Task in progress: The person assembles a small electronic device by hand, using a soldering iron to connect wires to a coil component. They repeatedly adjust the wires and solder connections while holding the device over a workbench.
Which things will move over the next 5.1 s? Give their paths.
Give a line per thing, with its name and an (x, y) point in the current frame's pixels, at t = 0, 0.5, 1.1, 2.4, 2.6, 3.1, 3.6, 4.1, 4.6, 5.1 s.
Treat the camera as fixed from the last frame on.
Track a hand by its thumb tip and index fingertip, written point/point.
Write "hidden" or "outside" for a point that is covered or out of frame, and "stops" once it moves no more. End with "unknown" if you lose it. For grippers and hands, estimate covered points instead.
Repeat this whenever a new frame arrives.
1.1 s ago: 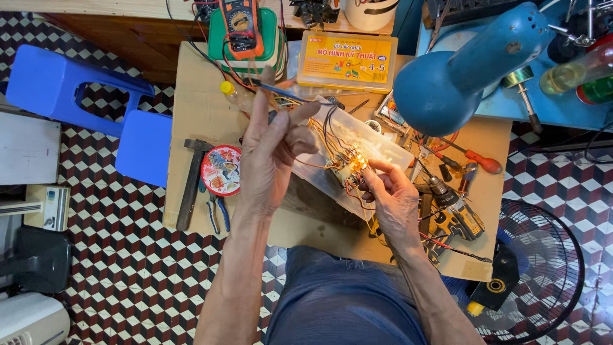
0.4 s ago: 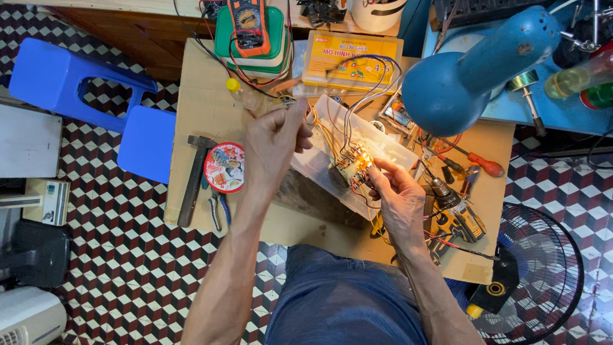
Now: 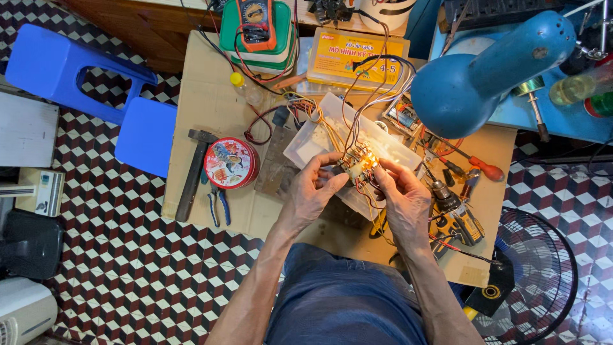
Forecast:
left hand: (346, 178)/(341, 157) (350, 174)/(341, 157) (342, 172)/(340, 165) (355, 183)/(360, 149) (357, 186)/(362, 152) (361, 188)/(361, 154) (355, 182)/(354, 150) (363, 171)/(353, 151) (367, 161)/(349, 154) (361, 160)/(348, 156)
right hand: (380, 172)/(378, 162) (382, 172)/(379, 163) (380, 173)/(378, 163) (386, 171)/(386, 165) (377, 167)/(381, 164) (381, 165)/(382, 162) (379, 155)/(380, 158) (377, 157)/(377, 159) (375, 169)/(378, 164) (376, 162)/(377, 161)

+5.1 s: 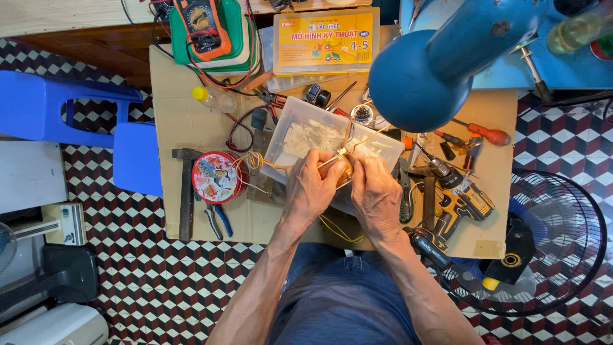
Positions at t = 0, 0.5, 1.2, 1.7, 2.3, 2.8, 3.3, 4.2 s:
small transformer coil with colored wires: (340, 167) (337, 168) (338, 172) (340, 171) (339, 171) (342, 162) (343, 162) (326, 170)
left hand: (342, 163)/(329, 160) (339, 164)/(328, 161) (342, 164)/(328, 162) (342, 165)/(327, 163) (337, 164)/(325, 164) (334, 158)/(325, 158) (333, 160)/(327, 156) (326, 197)/(310, 180)
right hand: (356, 164)/(358, 163) (358, 162)/(359, 162) (361, 180)/(362, 174) (361, 171)/(361, 172) (364, 179)/(359, 173) (353, 180)/(359, 176) (357, 170)/(362, 166) (337, 184)/(340, 175)

